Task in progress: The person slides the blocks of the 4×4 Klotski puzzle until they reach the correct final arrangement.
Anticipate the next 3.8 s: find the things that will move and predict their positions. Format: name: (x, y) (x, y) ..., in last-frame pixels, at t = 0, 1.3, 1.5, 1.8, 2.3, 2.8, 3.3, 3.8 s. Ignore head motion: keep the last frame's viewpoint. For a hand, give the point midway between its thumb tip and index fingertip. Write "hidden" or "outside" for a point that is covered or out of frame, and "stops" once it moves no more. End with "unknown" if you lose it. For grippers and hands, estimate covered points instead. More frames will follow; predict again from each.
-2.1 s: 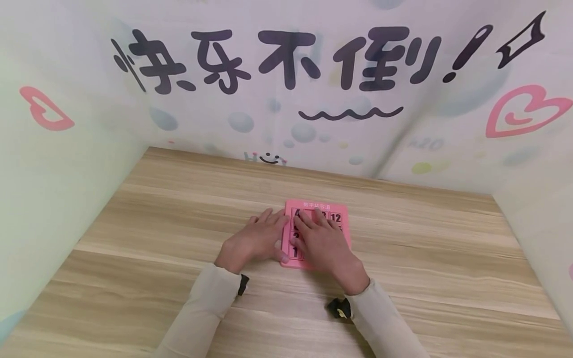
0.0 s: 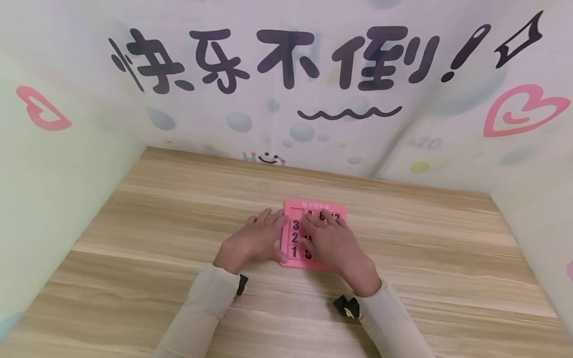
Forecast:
pink number 3 tile: (296, 226) (296, 216) stops
right hand: (298, 232) (289, 233) (289, 232) (290, 231) (298, 231) (300, 249) (293, 253) (291, 255)

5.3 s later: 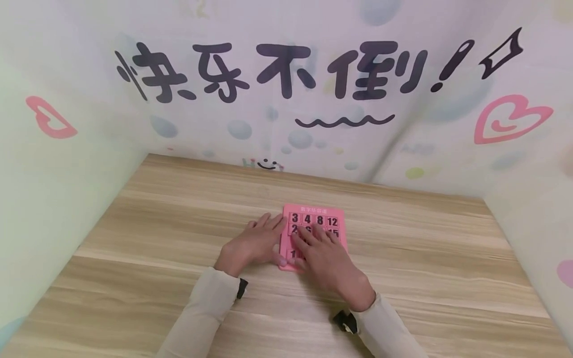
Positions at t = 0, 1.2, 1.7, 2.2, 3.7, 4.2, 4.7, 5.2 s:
pink number 1 tile: (293, 254) (293, 254) (293, 250) (293, 247) (294, 242) stops
pink number 5 tile: (307, 257) (307, 257) hidden hidden (307, 256) (302, 257) (299, 256) (293, 255)
right hand: (291, 248) (292, 275) (293, 269) (294, 264) (310, 268) (305, 273) (302, 274) (297, 275)

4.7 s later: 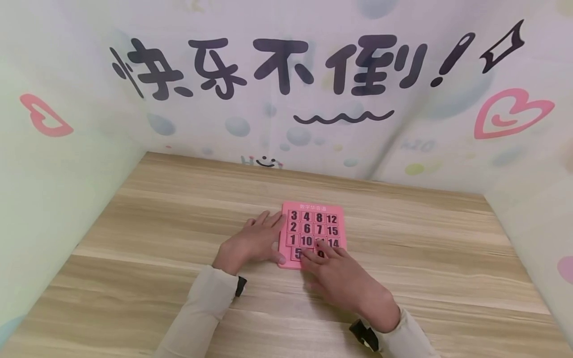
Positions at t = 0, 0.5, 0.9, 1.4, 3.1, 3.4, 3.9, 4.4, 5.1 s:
pink number 9 tile: (321, 255) hidden hidden hidden (316, 255) (313, 255) (307, 254) stops
right hand: (301, 272) (296, 273) (295, 271) (309, 263) (315, 273) (311, 273) (306, 272) (314, 267) (334, 273)

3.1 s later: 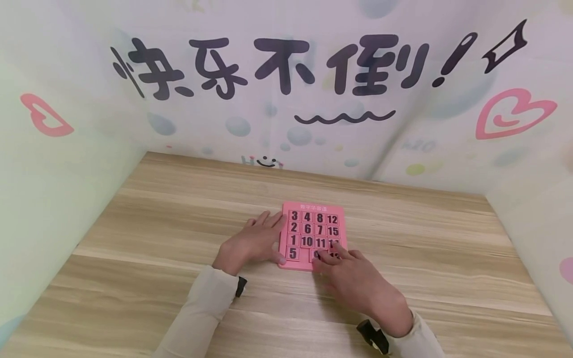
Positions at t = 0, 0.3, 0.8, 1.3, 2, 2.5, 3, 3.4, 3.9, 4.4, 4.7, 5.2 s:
pink number 13 tile: (334, 257) hidden hidden hidden (334, 257) (330, 257) (324, 256) stops
right hand: (315, 274) (312, 273) (307, 273) (315, 267) (335, 273) (332, 274) (326, 275) (323, 277) (333, 255) stops

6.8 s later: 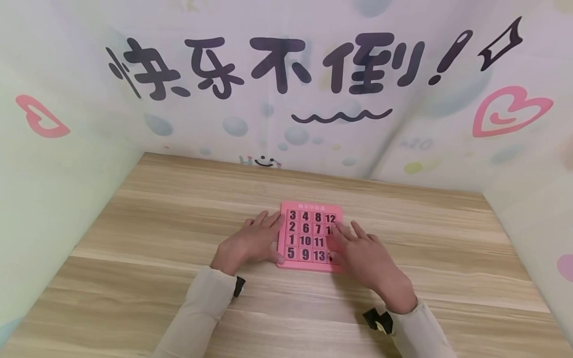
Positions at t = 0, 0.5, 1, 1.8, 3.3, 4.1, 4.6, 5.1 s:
pink number 15 tile: (331, 231) (331, 231) (332, 235) (332, 241) stops
right hand: (331, 241) (327, 243) (327, 246) (329, 252) (324, 236) (322, 229) (322, 233) (322, 239)

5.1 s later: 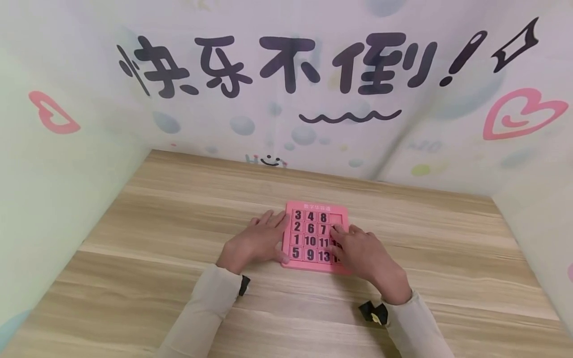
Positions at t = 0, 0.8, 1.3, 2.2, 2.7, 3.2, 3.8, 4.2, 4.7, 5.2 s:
pink number 8 tile: (323, 218) (323, 218) (324, 218) (327, 218) (328, 218) (330, 218) (332, 218) stops
right hand: (327, 239) (327, 231) stops

